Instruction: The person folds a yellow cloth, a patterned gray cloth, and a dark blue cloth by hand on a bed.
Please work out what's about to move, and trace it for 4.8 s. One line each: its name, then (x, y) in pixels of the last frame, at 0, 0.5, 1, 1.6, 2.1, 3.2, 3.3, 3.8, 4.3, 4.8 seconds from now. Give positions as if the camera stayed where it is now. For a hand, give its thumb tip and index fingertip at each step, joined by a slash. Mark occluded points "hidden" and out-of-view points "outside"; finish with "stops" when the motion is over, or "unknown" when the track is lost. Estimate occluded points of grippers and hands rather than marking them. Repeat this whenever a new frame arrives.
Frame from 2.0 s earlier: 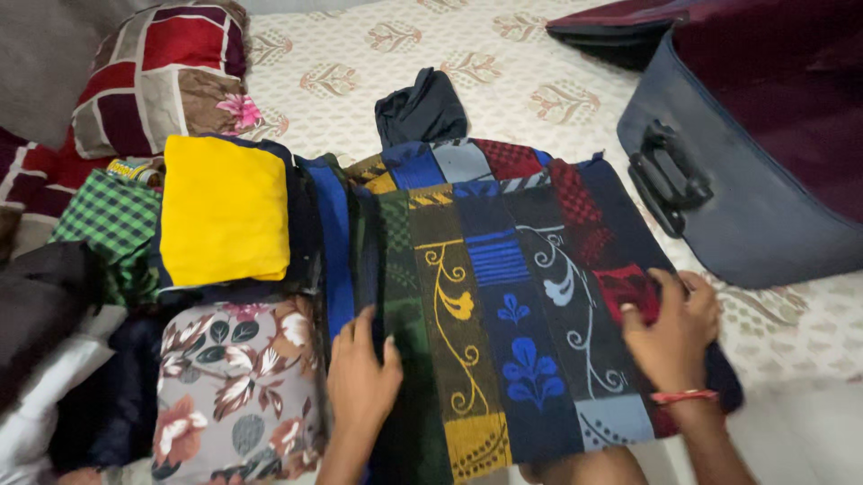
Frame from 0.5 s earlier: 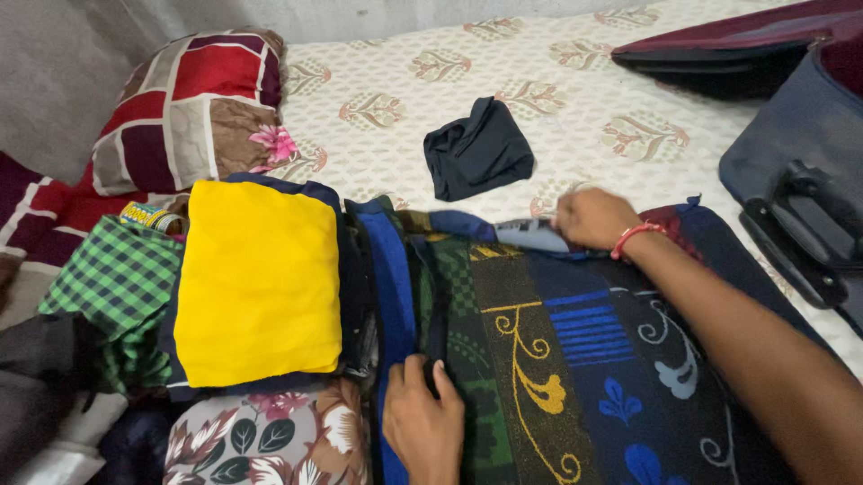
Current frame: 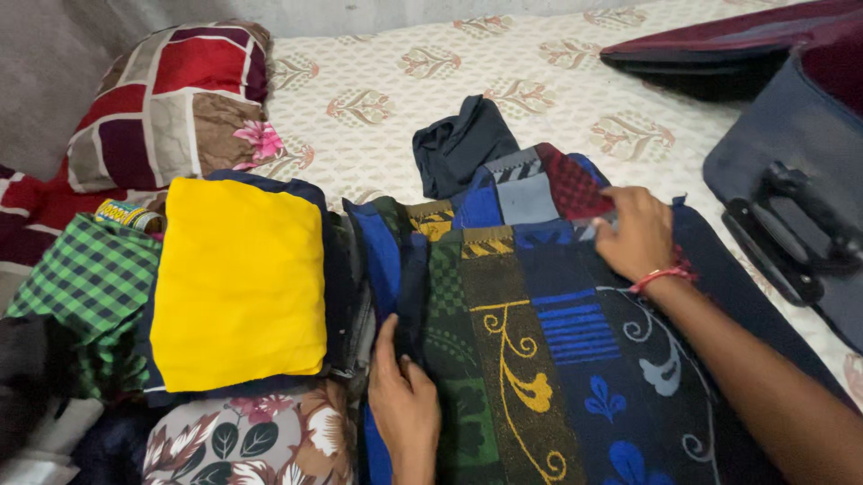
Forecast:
navy cloth with multicolored floral pattern: (573, 350) (577, 351) (579, 341) (576, 335) (522, 299) (555, 338) (555, 349) (561, 361) (565, 373) (597, 413)
left hand: (405, 359)/(389, 320) (409, 368)/(406, 315) (395, 352)/(374, 303) (411, 317)/(397, 307) (354, 238)/(333, 202) outside outside outside outside outside
right hand: (600, 225)/(606, 195) (679, 230)/(700, 215) (664, 142)/(664, 125) (629, 184)/(628, 156) (585, 108)/(606, 72) (799, 379)/(817, 363) (794, 379)/(815, 364) (816, 349)/(857, 344) (818, 410)/(832, 336) outside

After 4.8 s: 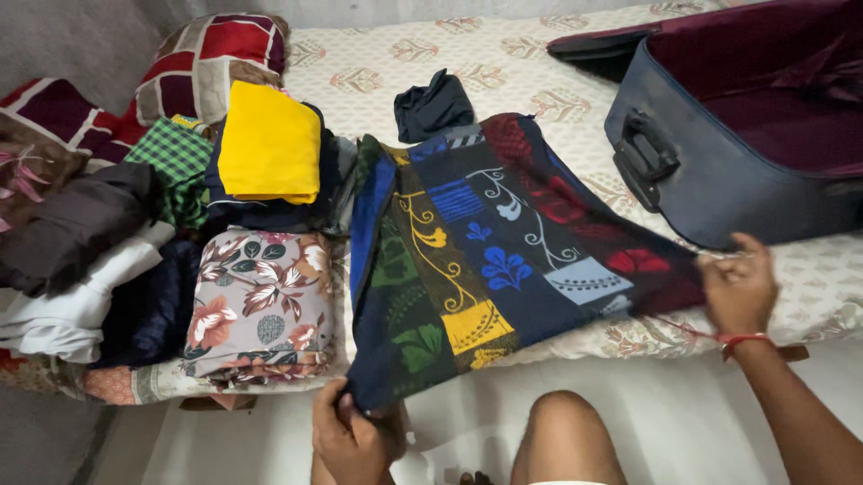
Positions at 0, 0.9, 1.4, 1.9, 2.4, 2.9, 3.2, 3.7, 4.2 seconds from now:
navy cloth with multicolored floral pattern: (492, 256) (503, 262) (501, 238) (488, 196) (458, 190) (464, 183) (464, 193) stops
left hand: (345, 400)/(341, 381) (355, 379)/(351, 370) (341, 317)/(334, 309) (346, 167)/(329, 152) (353, 167)/(318, 136) (428, 244)/(424, 225) (456, 266)/(445, 235) (465, 269)/(454, 238) (467, 272)/(455, 239)
right hand: (706, 264)/(733, 243) (662, 334)/(666, 292) (714, 258)/(710, 252) (605, 108)/(608, 101) (565, 108)/(575, 81) (558, 233)/(584, 210) (581, 235)/(612, 220) (575, 221)/(598, 212) (557, 215)/(603, 200)

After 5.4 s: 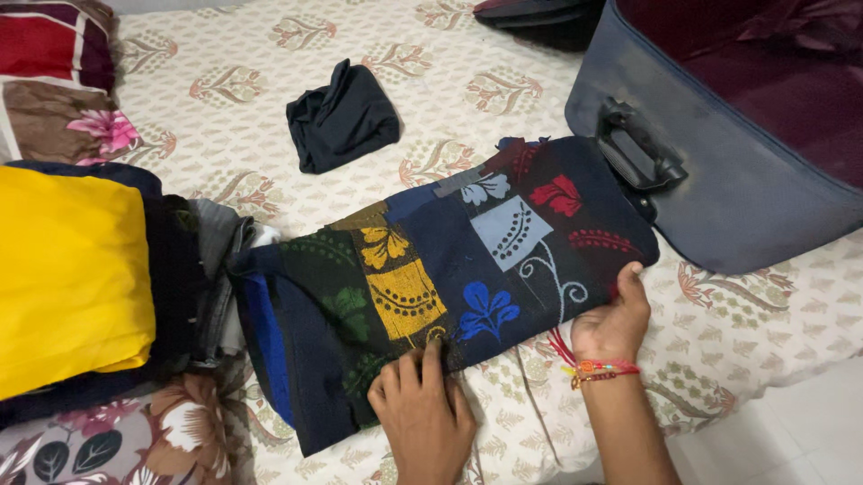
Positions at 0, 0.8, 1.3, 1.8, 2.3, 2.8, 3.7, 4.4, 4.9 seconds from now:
navy cloth with multicolored floral pattern: (448, 276) (456, 288) (454, 285) (458, 286) (457, 288) (455, 288) (495, 295) (399, 317) (401, 319)
left hand: (453, 381)/(433, 342) (455, 391)/(438, 351) (454, 392)/(435, 348) (453, 405)/(446, 354) (464, 406)/(465, 361) (387, 370)/(351, 334) (450, 377)/(449, 327) (331, 374)/(326, 336) (326, 397)/(254, 378)
right hand: (635, 261)/(623, 247) (618, 258)/(628, 233) (585, 279)/(618, 247) (585, 275)/(624, 238) (585, 278)/(620, 241) (589, 276)/(620, 243) (675, 285)/(742, 251) (415, 403)/(352, 363) (393, 424)/(353, 380)

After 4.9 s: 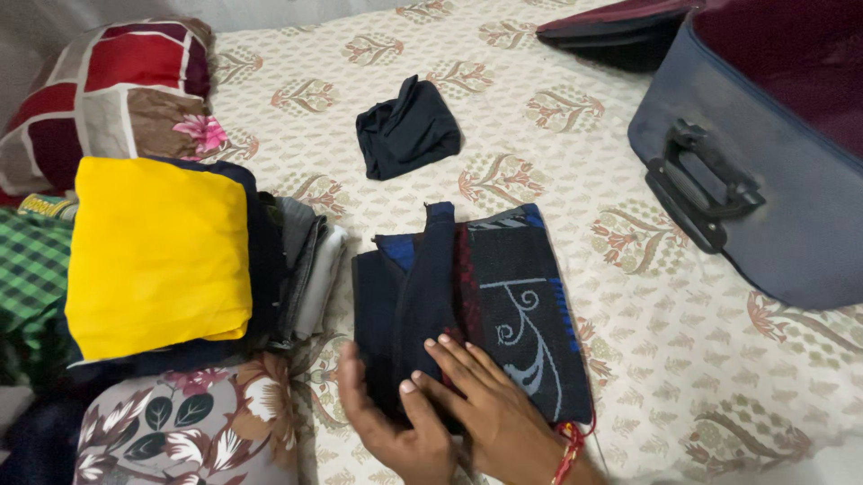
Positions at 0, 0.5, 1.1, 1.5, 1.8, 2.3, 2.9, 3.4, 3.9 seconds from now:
navy cloth with multicolored floral pattern: (469, 321) (472, 327) (465, 323) (473, 322) (465, 319) (463, 323) (466, 323) (480, 343) (489, 335)
left hand: (398, 387)/(338, 361) (451, 407)/(451, 405) (466, 406)/(417, 363) (462, 435)/(422, 357) (446, 423)/(416, 368) (436, 420)/(380, 368) (394, 410)/(388, 387) (396, 425)/(378, 407) (473, 448)/(446, 381)
right hand: (454, 421)/(421, 374) (436, 442)/(417, 389) (480, 399)/(471, 380) (478, 395)/(472, 364) (489, 388)/(486, 366) (539, 368)/(575, 304) (566, 348)/(585, 306) (581, 370)/(589, 299) (599, 351)/(590, 301)

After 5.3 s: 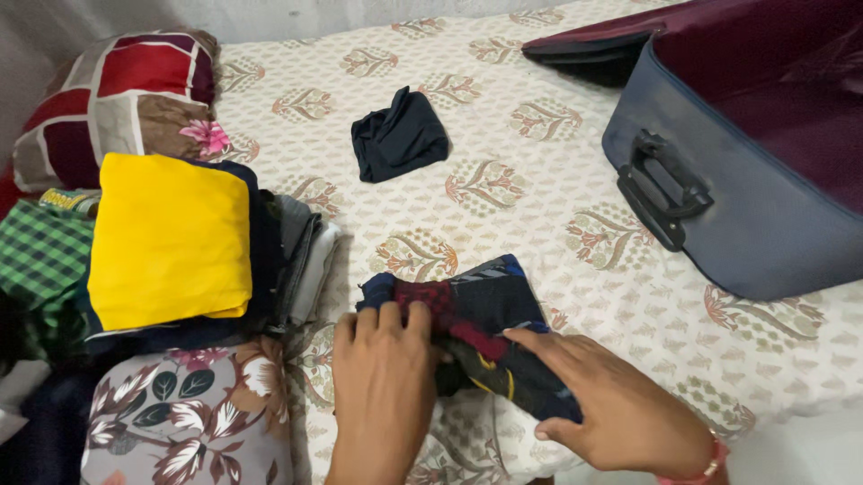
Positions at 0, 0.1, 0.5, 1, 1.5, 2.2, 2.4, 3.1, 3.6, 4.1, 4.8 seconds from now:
navy cloth with multicolored floral pattern: (465, 337) (464, 335) (447, 331) (443, 322) (437, 325) (443, 342) (399, 382) (143, 435) (179, 428) (155, 436) (138, 427)
left hand: (426, 350)/(418, 319) (427, 332)/(404, 309) (416, 318)/(398, 271) (416, 297)/(397, 271) (435, 360)/(393, 314) (404, 435)/(378, 347) outside/(327, 404) outside outside/(130, 461) outside (405, 366)/(373, 328)
right hand: (539, 438)/(513, 331) (549, 436)/(523, 323) (533, 291)/(550, 259) (517, 274)/(529, 277) (512, 307)/(525, 278) (524, 330)/(522, 284) (491, 343)/(487, 291) (115, 352)/(62, 325) (157, 366)/(139, 352) (262, 384)/(168, 367) (432, 344)/(412, 311)

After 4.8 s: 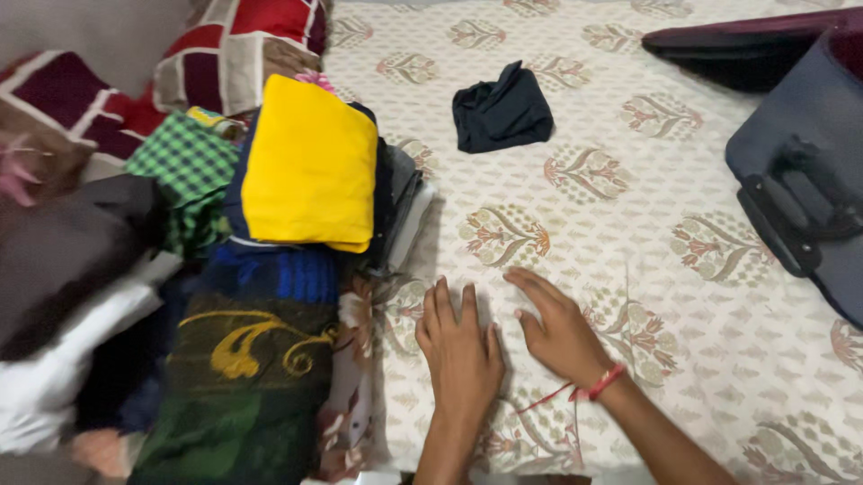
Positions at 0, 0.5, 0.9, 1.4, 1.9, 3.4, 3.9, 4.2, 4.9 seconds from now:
dark blue collared shirt: (502, 112) (502, 112) (495, 97) (565, 171) (574, 271) (562, 299) (561, 300) (552, 300) (568, 294)
left hand: (494, 327)/(468, 284) (508, 317)/(483, 279) (513, 322)/(487, 285) (513, 319)/(486, 278) (535, 307)/(518, 264) (497, 348)/(490, 309) (462, 321)/(442, 286) (448, 344)/(438, 307) (411, 364)/(407, 345)
right hand: (523, 312)/(508, 275) (522, 157)/(505, 140) (509, 132)/(507, 109) (607, 200)/(627, 177) (615, 342)/(638, 323) (664, 289)/(707, 271) (640, 297)/(722, 259) (572, 318)/(584, 278) (720, 212)/(761, 174)

